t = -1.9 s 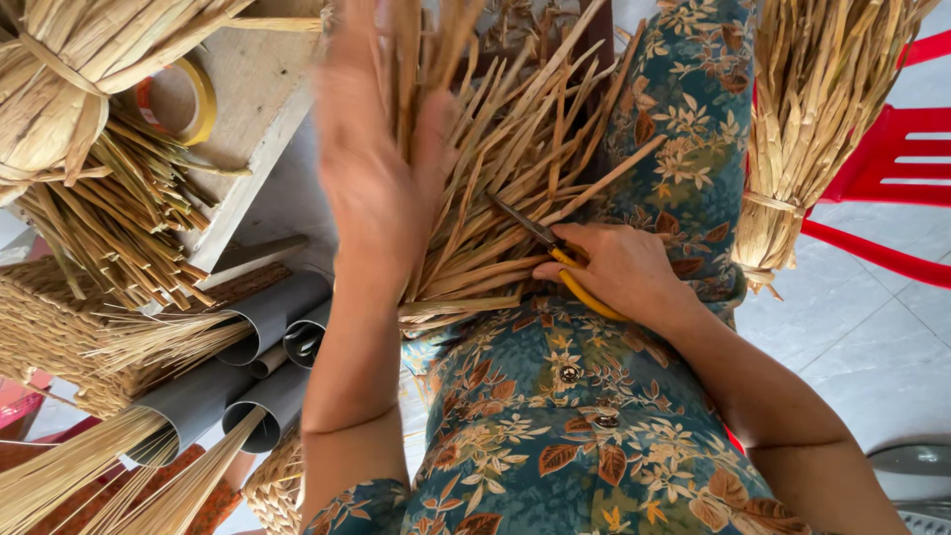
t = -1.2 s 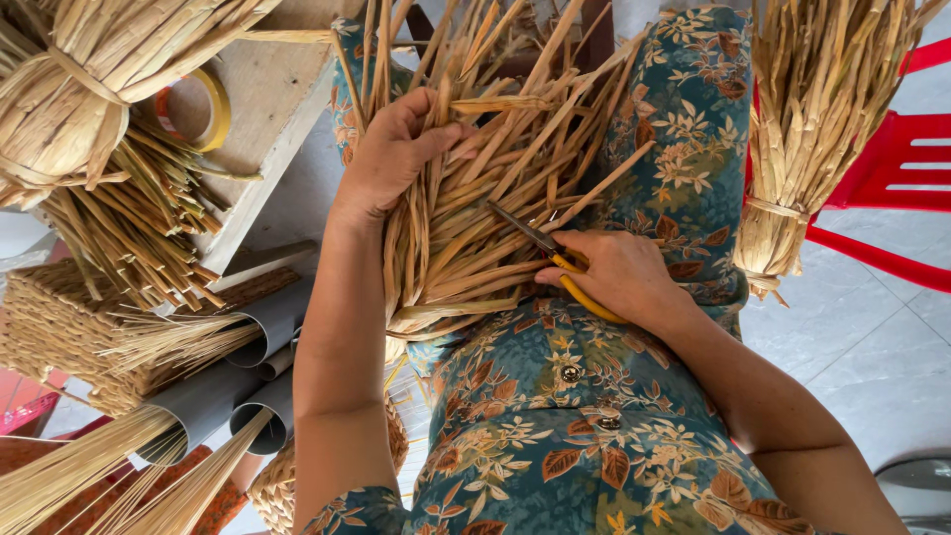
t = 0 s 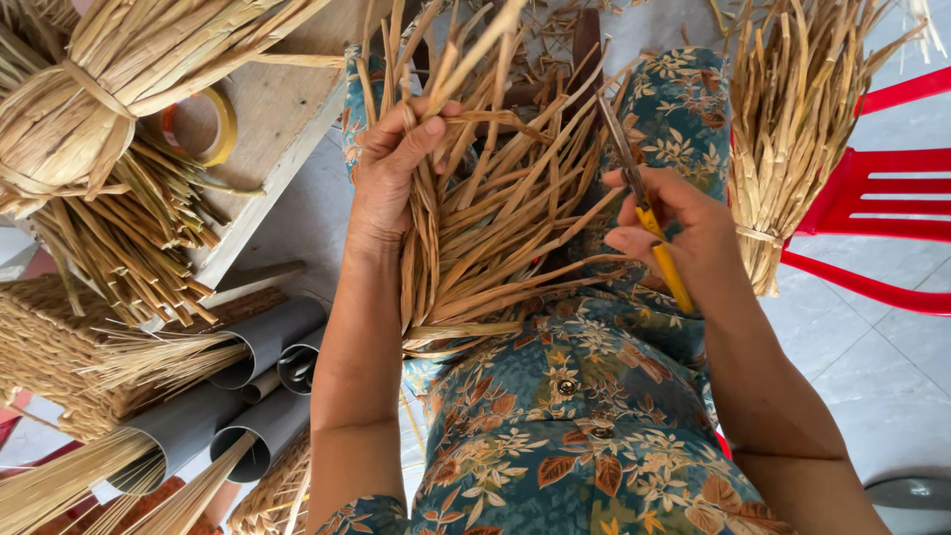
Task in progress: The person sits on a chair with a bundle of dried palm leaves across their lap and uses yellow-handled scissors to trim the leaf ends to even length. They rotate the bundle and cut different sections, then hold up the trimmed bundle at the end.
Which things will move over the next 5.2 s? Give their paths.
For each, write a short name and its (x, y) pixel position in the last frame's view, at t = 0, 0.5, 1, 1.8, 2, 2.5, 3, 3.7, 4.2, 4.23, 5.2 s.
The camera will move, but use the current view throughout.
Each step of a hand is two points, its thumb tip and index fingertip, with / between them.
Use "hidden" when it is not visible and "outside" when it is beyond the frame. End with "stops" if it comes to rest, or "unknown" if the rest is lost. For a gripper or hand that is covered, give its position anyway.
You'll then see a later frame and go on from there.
yellow-handled scissors: (645, 213) (565, 241) (597, 232) (659, 205) (664, 200) (691, 174) (651, 172) (649, 240) (608, 236) (604, 233) (593, 299)
tied bundle of dried palm leaves: (468, 215) (473, 211) (466, 218) (476, 205) (481, 199) (489, 202) (487, 200) (475, 200) (476, 205) (476, 201) (444, 184)
left hand: (435, 123)/(445, 112) (456, 128)/(431, 86) (504, 194)/(477, 157) (442, 166)/(469, 99) (442, 158)/(467, 101) (444, 157)/(473, 109) (445, 157)/(478, 121) (430, 147)/(458, 107) (434, 148)/(460, 105) (435, 148)/(461, 105) (403, 68)/(402, 12)
right hand: (607, 241)/(612, 182) (548, 266)/(560, 224) (584, 254)/(581, 231) (636, 227)/(636, 183) (643, 222)/(641, 178) (673, 191)/(663, 154) (625, 192)/(625, 153) (627, 254)/(621, 222) (584, 252)/(583, 226) (582, 250)/(581, 225) (576, 325)/(585, 287)

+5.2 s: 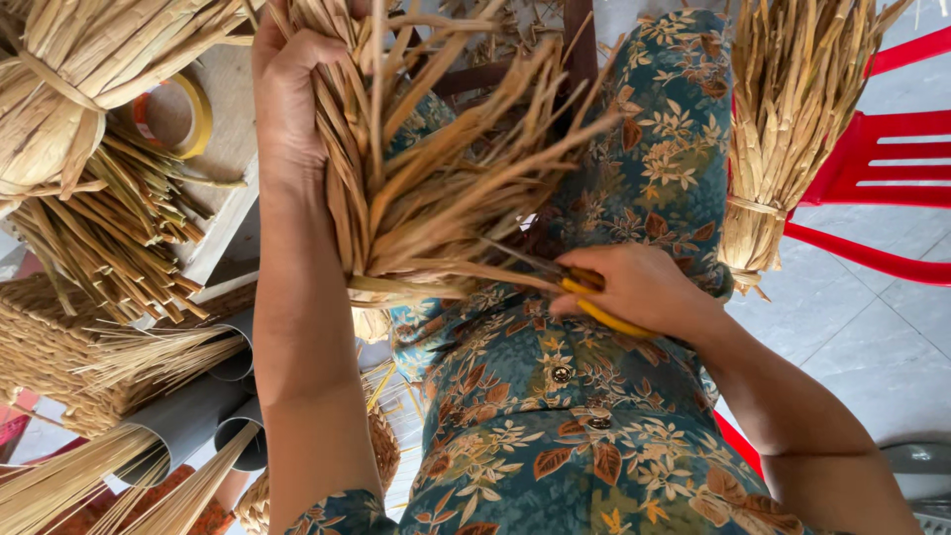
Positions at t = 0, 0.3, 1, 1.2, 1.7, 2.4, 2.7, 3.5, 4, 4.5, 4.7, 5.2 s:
yellow-handled scissors: (571, 282) (552, 244) (628, 207) (636, 212) (619, 214) (596, 191) (595, 192) (585, 194) (583, 188) (581, 189) (606, 172) (661, 162)
tied bundle of dried palm leaves: (401, 171) (399, 167) (377, 145) (362, 152) (362, 160) (381, 159) (381, 157) (365, 165) stops
left hand: (338, 43)/outside (366, 48)/outside (410, 125)/(419, 104) (395, 118)/(409, 112) (388, 111)/(407, 113) (404, 117)/(422, 120) (402, 115)/(422, 122) (455, 137)/(459, 127) (470, 145)/(473, 131) (475, 148)/(479, 136) (472, 145)/(475, 135) (411, 125)/(413, 112)
right hand: (553, 312)/(563, 270) (531, 267)/(551, 246) (605, 232)/(601, 195) (612, 234)/(612, 190) (584, 250)/(599, 169) (568, 220)/(575, 159) (564, 218)/(573, 160) (549, 223)/(562, 156) (555, 205)/(557, 167) (548, 206)/(557, 165) (581, 182)/(576, 157) (647, 166)/(632, 145)

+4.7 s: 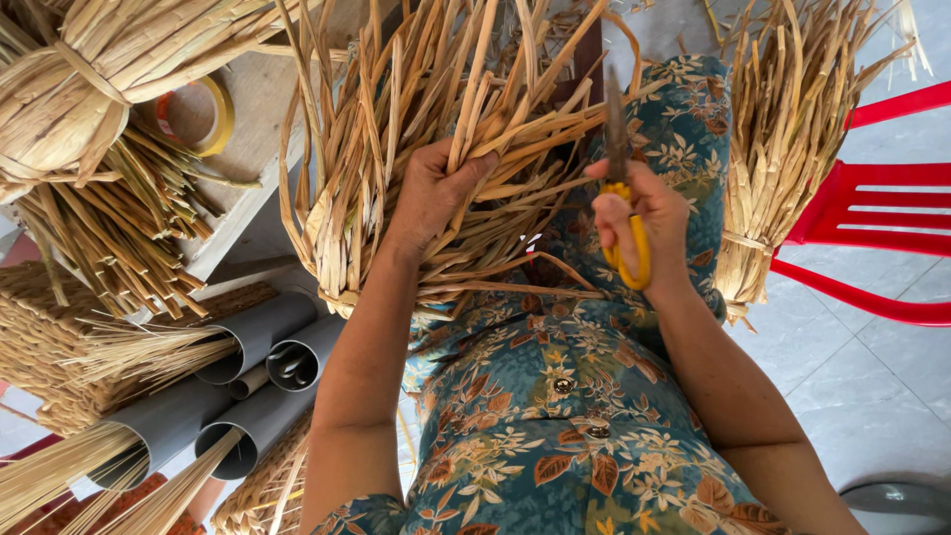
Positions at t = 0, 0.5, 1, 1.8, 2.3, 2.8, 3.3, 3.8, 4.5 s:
yellow-handled scissors: (618, 190) (669, 184) (656, 199) (731, 178) (817, 183) (877, 191) (833, 180) (638, 239) (527, 243)
tied bundle of dried palm leaves: (395, 166) (397, 167) (399, 167) (422, 158) (436, 157) (433, 164) (417, 159) (404, 156) (395, 105)
left hand: (493, 160)/(496, 151) (440, 137)/(442, 126) (440, 145)/(444, 130) (475, 173)/(483, 155) (474, 170)/(481, 154) (476, 171)/(484, 155) (484, 167)/(489, 157) (446, 141)/(449, 136) (411, 3)/(428, 7)
right hand: (596, 198)/(591, 175) (657, 186)/(642, 167) (630, 206)/(629, 174) (690, 200)/(695, 143) (753, 179)/(825, 123) (839, 186)/(854, 164) (798, 179)/(811, 143) (610, 263)/(611, 223) (492, 236)/(500, 202)

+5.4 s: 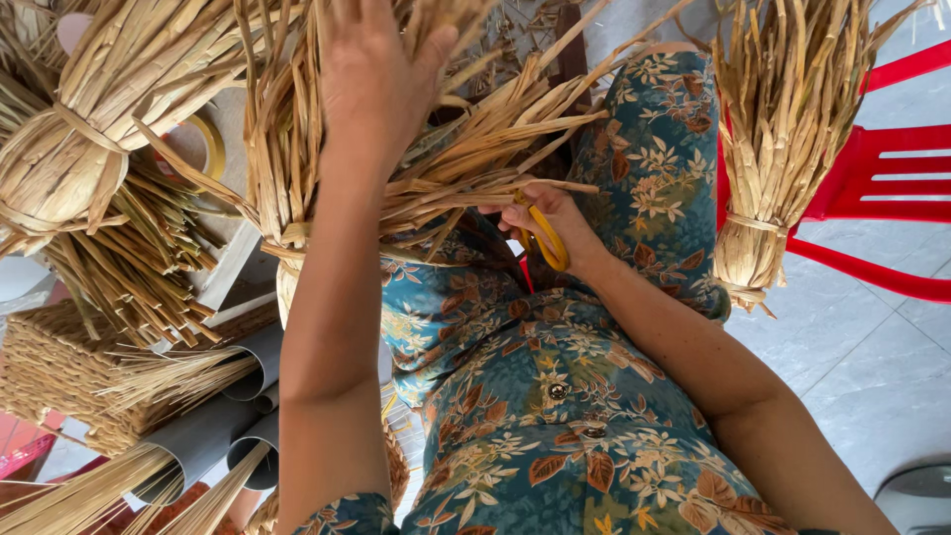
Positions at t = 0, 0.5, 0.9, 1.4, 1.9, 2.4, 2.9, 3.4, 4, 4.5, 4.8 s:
yellow-handled scissors: (528, 215) (555, 190) (612, 185) (619, 207) (603, 221) (613, 186) (614, 189) (543, 198) (538, 194) (547, 196) (608, 172)
tied bundle of dried palm leaves: (349, 134) (361, 142) (333, 122) (333, 141) (327, 149) (347, 139) (346, 140) (339, 143) (340, 149) (343, 149) (334, 148)
left hand: (465, 7)/outside (488, 188)/(463, 78) (416, 122)/(457, 112) (387, 125)/(439, 130) (380, 128)/(434, 140) (452, 152)/(466, 170) (418, 142)/(446, 125) (408, 141)/(443, 120) (439, 159)/(435, 145) (440, 162)/(438, 139) (427, 169)/(430, 127)
right hand: (491, 202)/(483, 186) (522, 200)/(539, 157) (584, 195)/(592, 149) (589, 227)/(609, 166) (577, 239)/(582, 184) (578, 221)/(594, 149) (574, 217)/(591, 148) (512, 228)/(533, 167) (509, 232)/(530, 162) (522, 222)/(535, 179) (587, 189)/(587, 155)

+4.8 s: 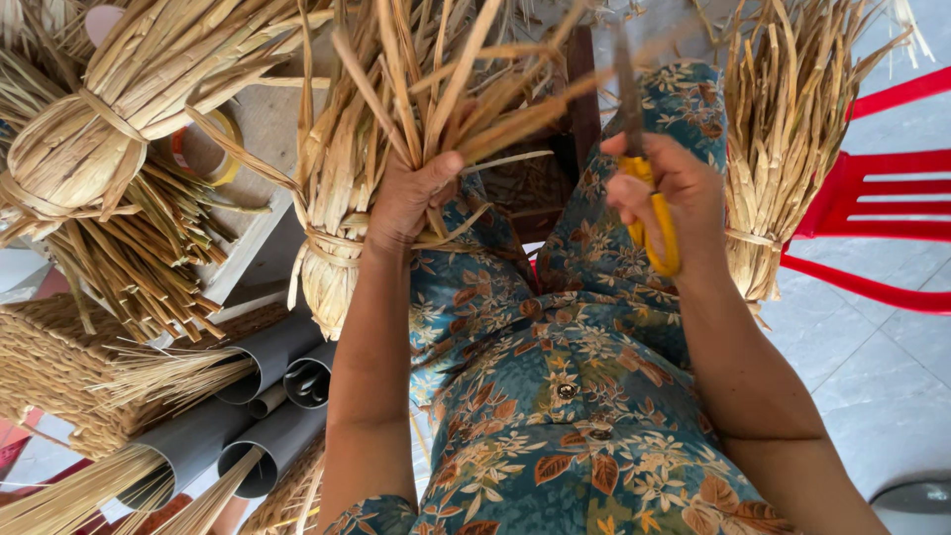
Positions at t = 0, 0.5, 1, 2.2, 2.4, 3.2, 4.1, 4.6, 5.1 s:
yellow-handled scissors: (636, 163) (612, 198) (559, 180) (701, 180) (733, 178) (781, 162) (870, 139) (694, 221) (633, 205)
tied bundle of dried palm leaves: (369, 134) (375, 129) (371, 121) (407, 108) (410, 107) (419, 106) (411, 124) (380, 153) (403, 151)
left hand: (458, 158)/(460, 119) (408, 110)/(426, 127) (428, 132)/(444, 151) (537, 80)/(532, 111) (556, 100)/(551, 120) (585, 127)/(592, 119) (612, 183)/(621, 156) (648, 220)/(657, 183) (451, 150)/(447, 145)
right hand: (615, 179)/(615, 147) (604, 207)/(590, 188) (552, 181)/(530, 184) (676, 203)/(682, 162) (689, 206)/(707, 140) (746, 172)/(751, 142) (854, 139)/(834, 135) (656, 231)/(683, 172) (611, 211)/(617, 199)

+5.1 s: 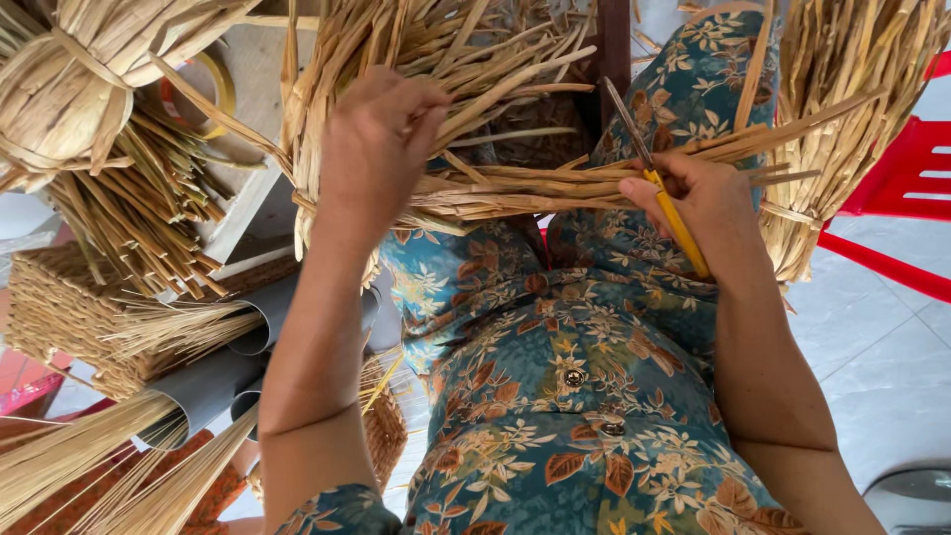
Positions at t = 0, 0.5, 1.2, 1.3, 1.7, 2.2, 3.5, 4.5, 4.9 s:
yellow-handled scissors: (655, 180) (649, 191) (584, 229) (571, 210) (588, 182) (601, 180) (620, 250) (553, 183) (574, 188)
tied bundle of dried palm leaves: (389, 111) (390, 117) (432, 120) (436, 117) (430, 107) (434, 108) (396, 94) stops
left hand: (443, 112)/(438, 107) (427, 106)/(419, 103) (450, 92)/(453, 95) (459, 99)/(462, 100) (479, 117)/(481, 103) (482, 118)/(484, 107) (372, 76)/(370, 27) (377, 67)/(370, 9) (374, 62)/(365, 13)
right hand: (628, 186)/(638, 172) (618, 207)/(635, 158) (552, 272)/(547, 202) (538, 251)/(539, 185) (543, 217)/(557, 140) (564, 199)/(571, 166) (589, 276)/(588, 202) (514, 232)/(511, 145) (532, 228)/(528, 153)

